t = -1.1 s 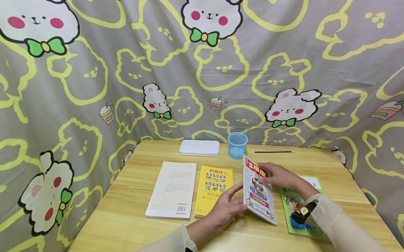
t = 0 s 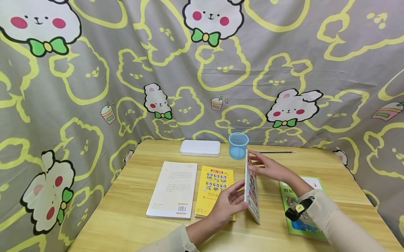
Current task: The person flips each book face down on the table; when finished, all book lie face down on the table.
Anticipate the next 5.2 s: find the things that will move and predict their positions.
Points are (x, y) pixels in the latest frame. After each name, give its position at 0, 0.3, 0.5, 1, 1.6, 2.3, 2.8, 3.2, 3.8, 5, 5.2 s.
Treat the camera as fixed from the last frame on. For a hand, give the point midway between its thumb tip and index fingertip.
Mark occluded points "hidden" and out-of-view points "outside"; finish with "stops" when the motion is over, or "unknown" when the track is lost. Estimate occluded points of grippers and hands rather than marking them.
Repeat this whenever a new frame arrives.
pale book with magenta title banner: (252, 188) (249, 188) (247, 188) (246, 185) (252, 187) (258, 188) (258, 192) (258, 193) (259, 197) stops
left hand: (248, 193) (250, 194) (251, 194) (255, 195) (259, 204) (264, 208) (263, 210) (262, 211) (261, 214) (256, 214) unknown
right hand: (249, 158) (249, 156) (249, 156) (251, 157) (258, 159) (268, 163) (272, 170) (273, 174) (271, 181) (270, 181) (274, 179)

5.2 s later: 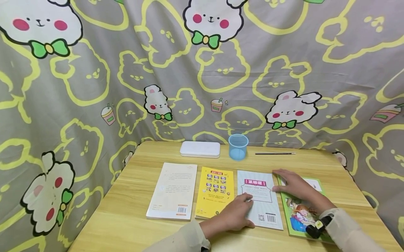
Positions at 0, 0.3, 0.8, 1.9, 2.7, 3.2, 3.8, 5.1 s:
right hand: (274, 181) (284, 181) (302, 183) (314, 184) stops

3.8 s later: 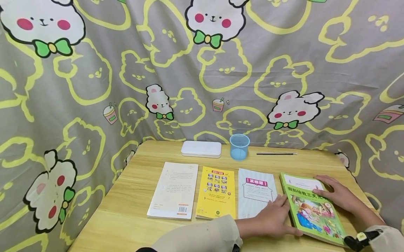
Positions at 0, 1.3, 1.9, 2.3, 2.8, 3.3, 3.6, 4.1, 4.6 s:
green illustrated book: (311, 207) (315, 205) (317, 204) (311, 200) (301, 197) (300, 197) (303, 195) (305, 197) (309, 199)
left hand: (301, 218) (308, 213) (311, 211) (313, 207) (315, 203) (316, 203) (316, 210) (314, 218) (313, 220)
right hand: (316, 185) (316, 184) (305, 173) (305, 166) unknown

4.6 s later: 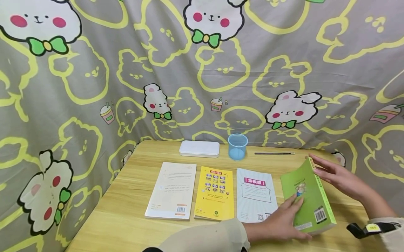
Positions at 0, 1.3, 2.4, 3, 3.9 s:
green illustrated book: (307, 198) (311, 205) stops
left hand: (310, 219) (307, 227) stops
right hand: (315, 163) (325, 176) (319, 183) (320, 184) unknown

